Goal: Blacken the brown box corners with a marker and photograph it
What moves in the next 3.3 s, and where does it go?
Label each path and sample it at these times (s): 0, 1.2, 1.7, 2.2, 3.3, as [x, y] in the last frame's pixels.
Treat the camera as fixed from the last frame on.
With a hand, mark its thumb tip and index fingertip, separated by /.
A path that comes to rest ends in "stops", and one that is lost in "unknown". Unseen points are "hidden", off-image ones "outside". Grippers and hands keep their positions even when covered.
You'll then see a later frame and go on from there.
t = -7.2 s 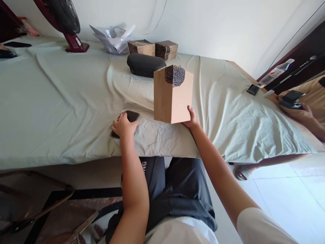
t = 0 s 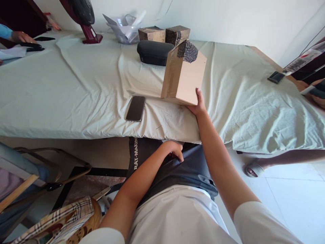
brown cardboard box with blackened corner: [184, 73] [184, 73] [183, 73] [184, 73] [171, 85]
right hand: [197, 89]/[188, 88] [197, 88]/[188, 88] [197, 89]/[187, 89] [197, 89]/[187, 89] [189, 93]/[181, 89]

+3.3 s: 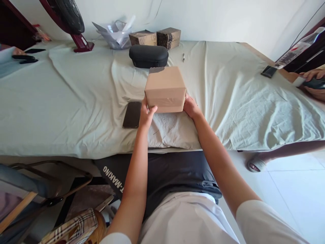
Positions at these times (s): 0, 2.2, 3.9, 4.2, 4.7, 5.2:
brown cardboard box with blackened corner: [166, 89] [157, 88] [176, 95] [179, 110] [186, 94] [175, 100]
right hand: [185, 95]/[176, 92] [202, 81]/[195, 76] [202, 92]/[205, 82] [203, 93]/[209, 75] [199, 111]/[188, 94] [184, 116]/[184, 92]

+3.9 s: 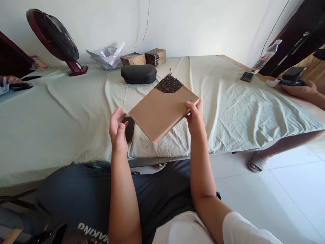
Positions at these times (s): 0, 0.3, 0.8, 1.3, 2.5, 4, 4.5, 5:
brown cardboard box with blackened corner: [164, 107] [167, 120] [171, 105] [162, 112] [149, 113] hidden hidden [145, 113]
black marker pen: hidden hidden hidden hidden [175, 109] [171, 105] [162, 110] [191, 98]
left hand: [123, 123]/[121, 110] [151, 140]/[144, 111] [159, 140]/[139, 107] [147, 128]/[138, 102] [141, 118]/[140, 112] unknown
right hand: [185, 102]/[188, 93] [184, 104]/[189, 87] [183, 120]/[174, 105] [171, 126]/[170, 104] [172, 109]/[174, 107] [160, 95]/[156, 92] [145, 107]/[144, 109] [189, 101]/[186, 93]

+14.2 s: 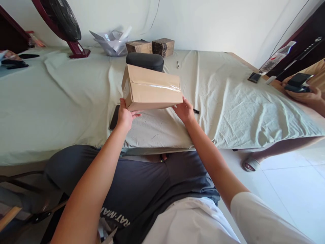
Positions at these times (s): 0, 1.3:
brown cardboard box with blackened corner: [152, 87] [155, 93]
left hand: [122, 97]/[130, 95] [138, 107]/[132, 100]

